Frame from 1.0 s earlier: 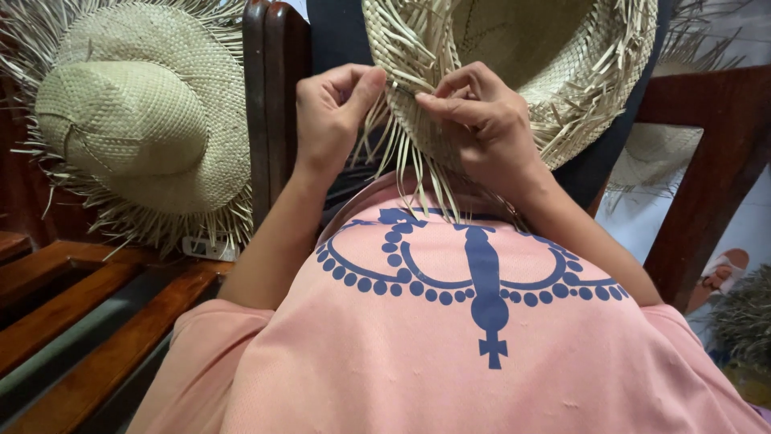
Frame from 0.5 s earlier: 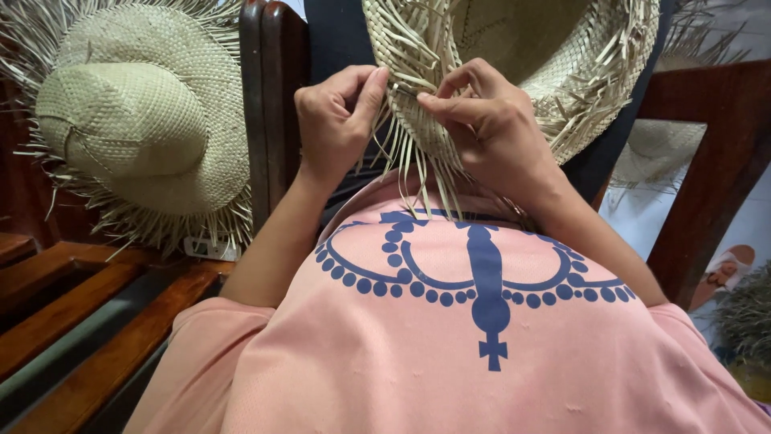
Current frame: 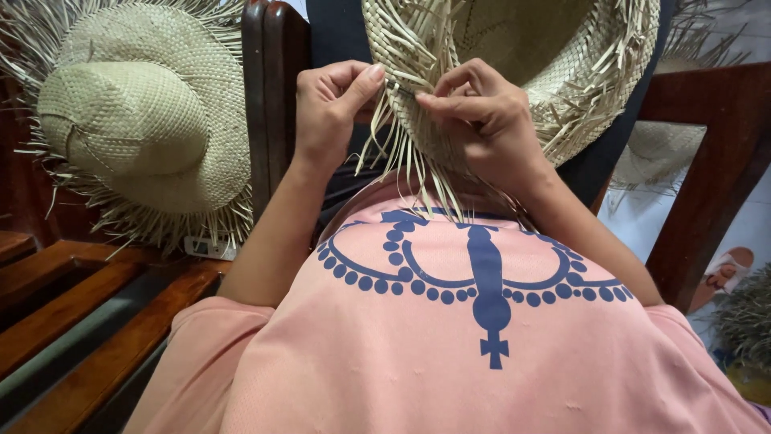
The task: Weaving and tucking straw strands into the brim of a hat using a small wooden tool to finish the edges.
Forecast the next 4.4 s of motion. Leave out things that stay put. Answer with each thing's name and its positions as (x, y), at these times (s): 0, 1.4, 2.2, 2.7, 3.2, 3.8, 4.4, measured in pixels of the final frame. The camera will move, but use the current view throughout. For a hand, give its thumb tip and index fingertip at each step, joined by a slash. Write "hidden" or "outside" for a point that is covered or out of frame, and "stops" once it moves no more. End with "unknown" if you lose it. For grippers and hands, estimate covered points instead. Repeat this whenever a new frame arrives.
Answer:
left hand: (381, 70)/(385, 94) (392, 101)/(371, 121) (368, 77)/(368, 82) (385, 85)/(380, 99) (364, 75)/(372, 76) (371, 82)/(365, 72) (366, 74)/(362, 66)
right hand: (431, 111)/(417, 101) (425, 109)/(415, 99) (432, 99)/(426, 86) (420, 106)/(421, 88) stops

